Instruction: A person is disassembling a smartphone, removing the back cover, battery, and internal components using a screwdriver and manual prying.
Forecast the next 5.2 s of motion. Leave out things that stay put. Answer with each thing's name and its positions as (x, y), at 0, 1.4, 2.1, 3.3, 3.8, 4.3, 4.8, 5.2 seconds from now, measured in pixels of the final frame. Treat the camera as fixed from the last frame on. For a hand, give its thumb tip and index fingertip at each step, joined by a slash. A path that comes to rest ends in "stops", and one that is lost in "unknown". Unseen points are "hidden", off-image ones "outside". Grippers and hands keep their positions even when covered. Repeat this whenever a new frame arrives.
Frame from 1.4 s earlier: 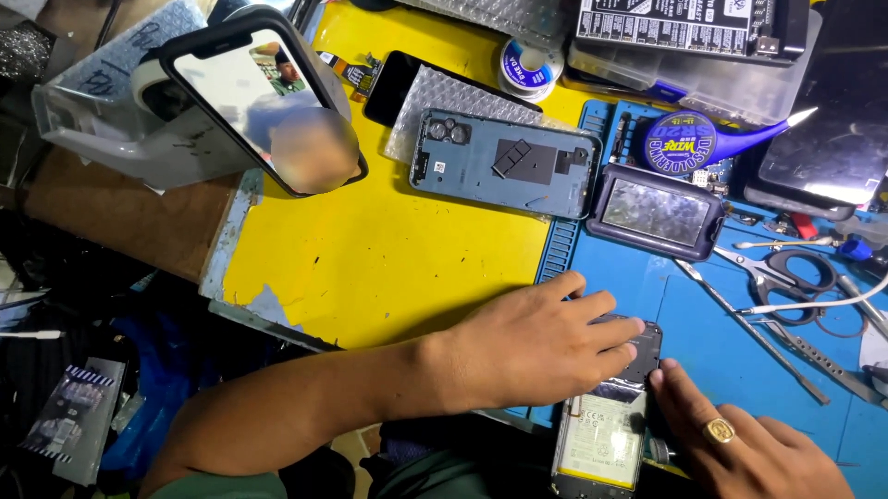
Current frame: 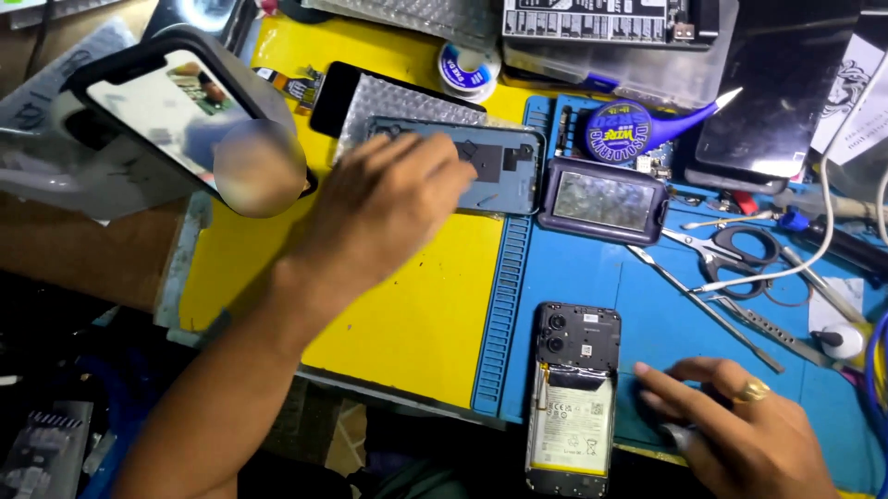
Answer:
grey precision screwdriver: hidden (743, 338) (704, 342) (715, 332) (712, 322) (703, 326) (740, 381) (731, 403)
left hand: (446, 184)/(457, 178) (632, 327)/(628, 320) (617, 330)/(630, 326) (537, 168)/(535, 171) (442, 170)/(437, 179) (435, 178)/(434, 191) (624, 357)/(615, 353) (624, 373)/(616, 369)
right hand: (677, 421)/(643, 367) (703, 354)/(828, 331) (705, 364)/(712, 335) (680, 323)/(728, 287) (724, 324)/(749, 285) (714, 340)/(743, 289) (740, 392)/(818, 388) (734, 417)/(787, 415)

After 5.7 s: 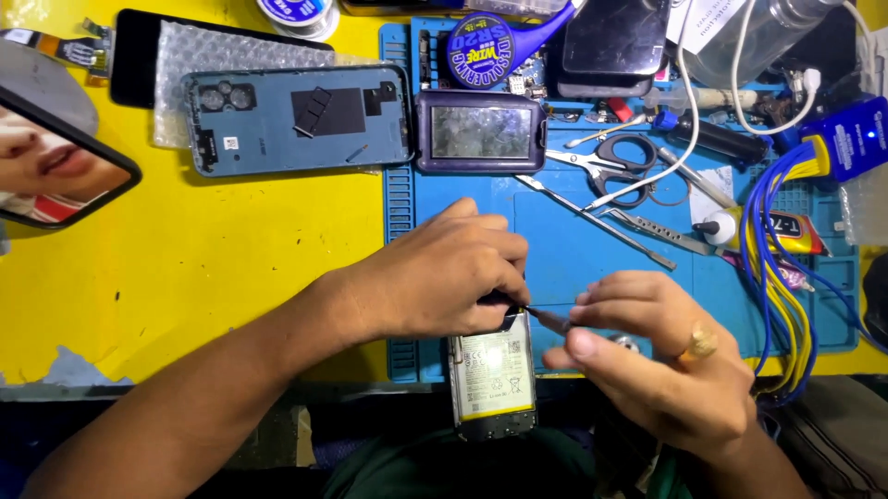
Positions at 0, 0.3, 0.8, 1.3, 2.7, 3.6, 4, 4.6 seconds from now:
grey precision screwdriver: (576, 328) (580, 327) (567, 329) (560, 330) (480, 248) (473, 251) (473, 253) (481, 274)
left hand: (510, 315)/(521, 310) (436, 156)/(430, 165) (358, 83)/(356, 107) (453, 149)/(445, 157) (436, 259)/(454, 264) (353, 70)/(357, 97) (373, 85)/(387, 94) (441, 281)/(421, 269)
right hand: (546, 357)/(573, 331) (601, 333)/(595, 322) (579, 342)/(583, 314) (561, 343)/(566, 309) (510, 254)/(489, 231) (501, 248)/(471, 224) (498, 253)/(478, 219) (496, 289)/(501, 253)

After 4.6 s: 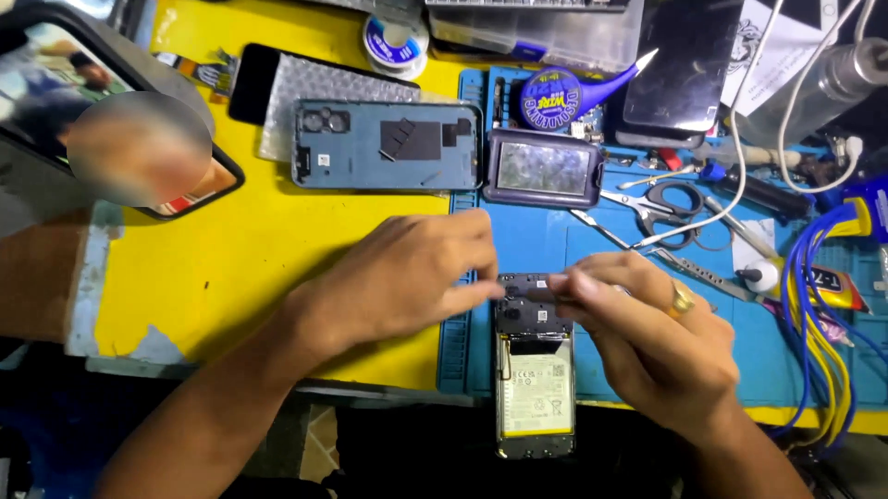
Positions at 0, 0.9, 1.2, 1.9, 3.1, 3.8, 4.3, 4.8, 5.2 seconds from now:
grey precision screwdriver: (552, 294) (558, 321) (546, 328) (532, 318) (534, 321) (538, 322) (571, 349) (550, 350) (532, 352)
left hand: (500, 299)/(481, 287) (485, 309)/(501, 301) (480, 313)/(501, 306) (445, 114)/(453, 127) (463, 114)/(462, 118) (495, 306)/(500, 301) (502, 329)/(497, 320) (481, 333)/(497, 322) (474, 330)/(492, 318)
right hand: (562, 309)/(577, 276) (565, 340)/(542, 320) (558, 346)/(530, 325) (556, 323)/(542, 304) (556, 329)/(533, 310) (549, 335)/(546, 301) (585, 358)/(622, 335) (573, 370)/(554, 342) (539, 376)/(520, 359)

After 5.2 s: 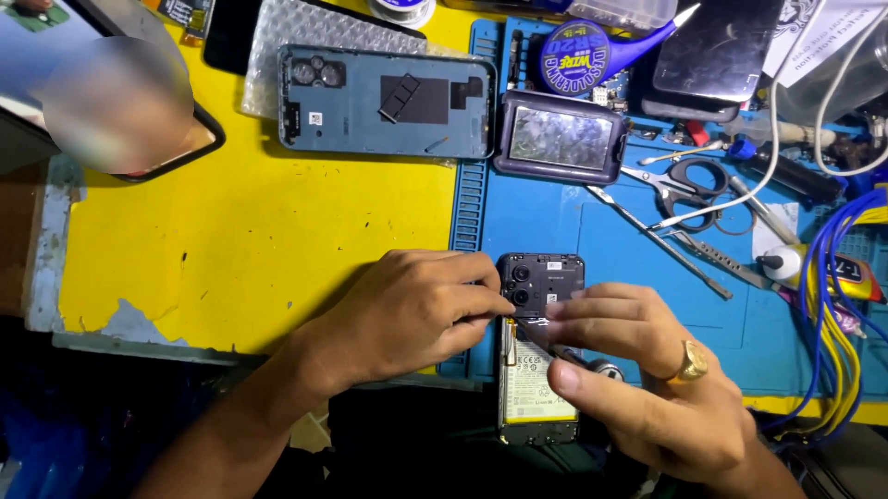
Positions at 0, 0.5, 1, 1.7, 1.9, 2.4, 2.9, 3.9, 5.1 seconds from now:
grey precision screwdriver: (566, 353) (563, 341) (557, 341) (546, 355) (550, 355) (551, 345) (690, 308) (646, 349) (623, 354)
left hand: (490, 319)/(509, 307) (407, 130)/(401, 141) (440, 99)/(429, 101) (477, 93)/(480, 97) (479, 100)/(487, 89) (475, 113)/(464, 99) (536, 303)/(511, 296) (547, 319)/(547, 312) (540, 329)/(542, 322)
right hand: (573, 379)/(554, 361) (574, 359)/(581, 338) (564, 363)/(573, 334) (560, 369)/(564, 348) (565, 367)/(568, 349) (551, 361)/(556, 335) (709, 312)/(761, 278) (645, 384)/(661, 350) (660, 412)/(671, 362)

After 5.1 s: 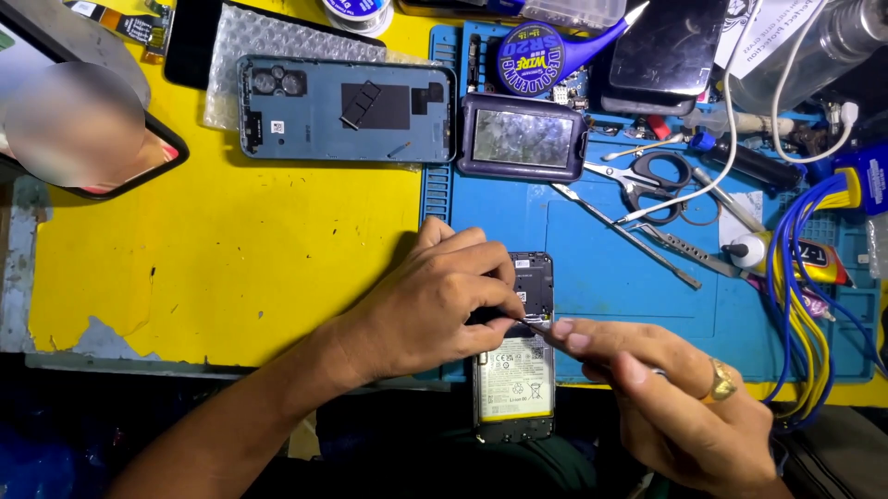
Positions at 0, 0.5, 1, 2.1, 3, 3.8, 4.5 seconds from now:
grey precision screwdriver: (580, 348) (568, 347) (566, 332) (553, 333) (638, 279) stops
blue phone back cover: (346, 111) (346, 111) (346, 111) (346, 111) (335, 247) (319, 279) (319, 279)
left hand: (511, 327)/(512, 320) (501, 322)/(519, 314) (486, 332)/(491, 313) (478, 330)/(490, 319) (304, 297)/(316, 287) (544, 423)/(553, 429) (338, 313)/(336, 303)
right hand: (619, 403)/(619, 354) (595, 382)/(577, 350) (571, 354)/(585, 318) (560, 349)/(566, 321) (639, 287)/(649, 236) (645, 286)/(635, 255) (641, 300)/(649, 242)

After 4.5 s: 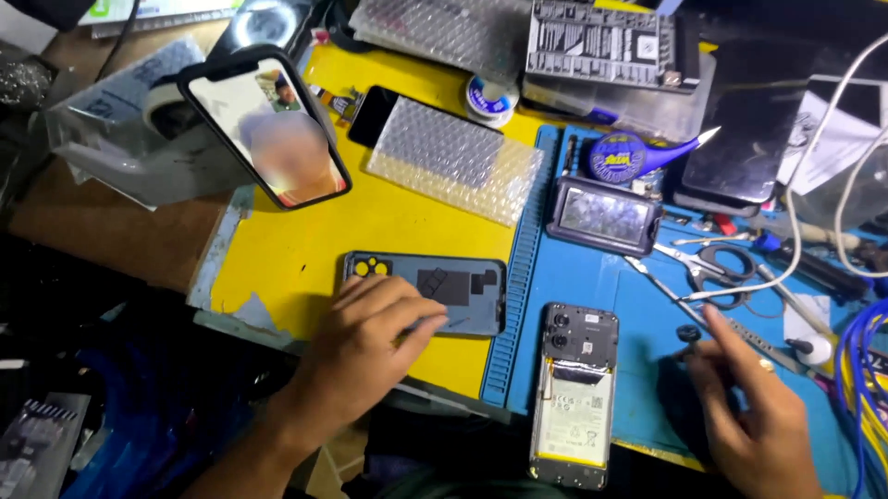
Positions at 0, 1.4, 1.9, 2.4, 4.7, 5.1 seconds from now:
grey precision screwdriver: (697, 344) (699, 356) (685, 328) (670, 298) (698, 272) (697, 284)
blue phone back cover: (427, 292) (427, 292) (427, 292) (427, 292) (451, 313) (454, 310)
tiny thin button strip: (459, 322) hidden hidden (421, 246) hidden hidden
left hand: (438, 321)/(440, 311) (369, 261)/(362, 255) (431, 246)/(424, 244) (414, 246)/(410, 246) (423, 371)/(388, 273) (465, 339)/(441, 329)
right hand: (696, 369)/(706, 316) (706, 374)/(709, 343) unknown

